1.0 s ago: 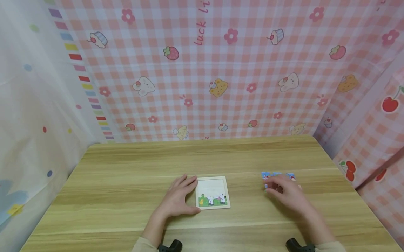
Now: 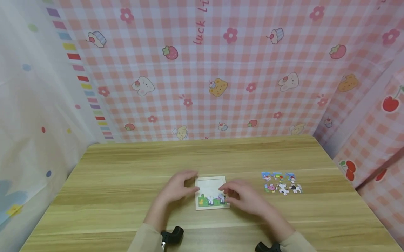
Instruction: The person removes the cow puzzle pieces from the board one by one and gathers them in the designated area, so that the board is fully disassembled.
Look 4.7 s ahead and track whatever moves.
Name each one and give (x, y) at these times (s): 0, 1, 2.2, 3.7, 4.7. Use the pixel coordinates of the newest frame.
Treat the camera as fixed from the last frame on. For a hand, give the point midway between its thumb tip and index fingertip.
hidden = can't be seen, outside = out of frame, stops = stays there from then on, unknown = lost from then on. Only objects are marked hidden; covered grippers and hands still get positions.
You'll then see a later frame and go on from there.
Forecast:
green puzzle piece with yellow chick: (202, 201) (202, 201) (203, 200) (202, 201) (211, 196)
right hand: (220, 192) (202, 196) (202, 198) (200, 196) (209, 189)

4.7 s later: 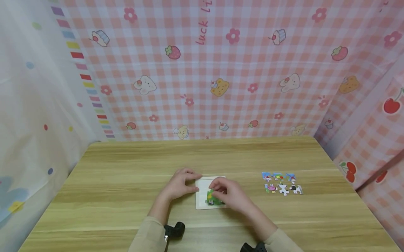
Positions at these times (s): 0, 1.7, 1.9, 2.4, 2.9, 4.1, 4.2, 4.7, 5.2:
green puzzle piece with yellow chick: (211, 195) (271, 199) (273, 200) (274, 203) stops
right hand: (210, 189) (266, 191) (267, 192) (268, 194) (268, 194) (235, 195) (228, 195) (213, 194) (209, 196)

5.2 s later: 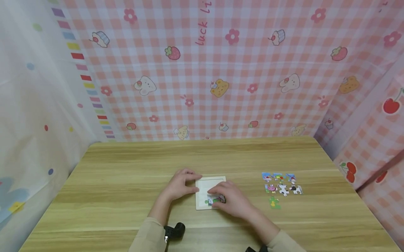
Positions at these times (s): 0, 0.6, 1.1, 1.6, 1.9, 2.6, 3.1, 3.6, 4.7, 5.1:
puzzle piece with cow's front legs: (211, 202) (211, 201) (211, 200) (211, 200) (211, 200) (211, 197) (216, 195) (226, 194) (261, 196) (276, 196)
right hand: (209, 196) (209, 198) (209, 198) (209, 198) (209, 198) (208, 194) (213, 191) (224, 191) (257, 192) (271, 192)

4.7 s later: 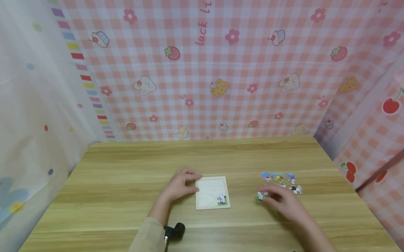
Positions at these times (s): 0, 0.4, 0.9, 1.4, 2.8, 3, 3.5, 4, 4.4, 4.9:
puzzle piece with cow's front legs: (261, 196) (276, 196) (287, 201) stops
right hand: (257, 192) (271, 191) (282, 196) (283, 197) (282, 195) (276, 194) (252, 196) (236, 197) (227, 197) (219, 196)

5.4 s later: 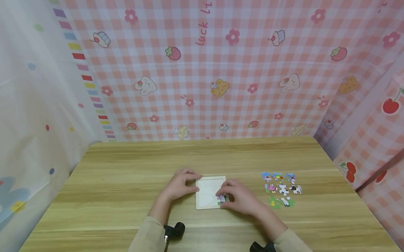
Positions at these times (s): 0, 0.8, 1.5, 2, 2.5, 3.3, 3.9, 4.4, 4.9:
puzzle piece with cow's hind legs: (222, 200) (221, 198) (223, 195) (226, 194) (237, 193) (265, 193) (284, 193) (296, 194) hidden
right hand: (217, 198) (217, 197) (220, 191) (225, 190) (234, 189) (261, 187) (279, 188) (290, 188) unknown

